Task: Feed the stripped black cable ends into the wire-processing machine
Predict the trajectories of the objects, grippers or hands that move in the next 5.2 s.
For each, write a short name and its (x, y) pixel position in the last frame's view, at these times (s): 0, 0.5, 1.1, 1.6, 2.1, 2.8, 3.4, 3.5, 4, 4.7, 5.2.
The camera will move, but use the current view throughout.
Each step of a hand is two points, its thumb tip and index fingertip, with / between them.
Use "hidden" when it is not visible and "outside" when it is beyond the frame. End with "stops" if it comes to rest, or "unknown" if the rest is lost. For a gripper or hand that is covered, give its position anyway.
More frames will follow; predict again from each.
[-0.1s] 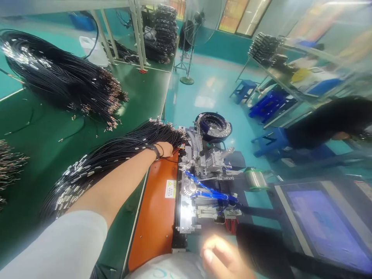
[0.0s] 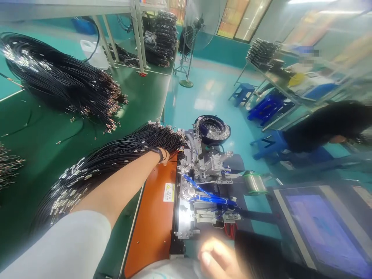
black cable with metal connector: hidden (166, 111) outside hidden hidden hidden hidden hidden hidden hidden hidden
left hand: (175, 156)/(172, 154) (156, 131)/(158, 138) outside unknown

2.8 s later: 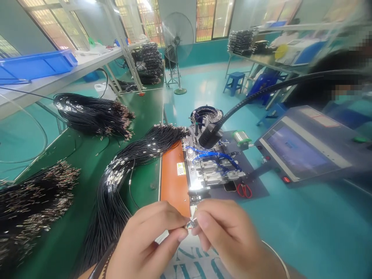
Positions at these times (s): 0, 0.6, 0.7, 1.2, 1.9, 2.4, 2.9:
black cable with metal connector: (184, 226) (182, 236) (182, 239) (181, 242) (186, 235) (187, 231) (188, 226)
left hand: (180, 232)/(187, 233) (176, 239)/(187, 242) (175, 243)/(187, 246) (174, 243)/(182, 248) (180, 237)/(187, 238) (183, 234)/(189, 235) (182, 228)/(190, 227)
right hand: (197, 214)/(197, 239) (195, 221)/(202, 254) (195, 227)/(200, 255) (195, 228)/(220, 253) (199, 222)/(223, 244) (197, 222)/(220, 240) (197, 220)/(219, 236)

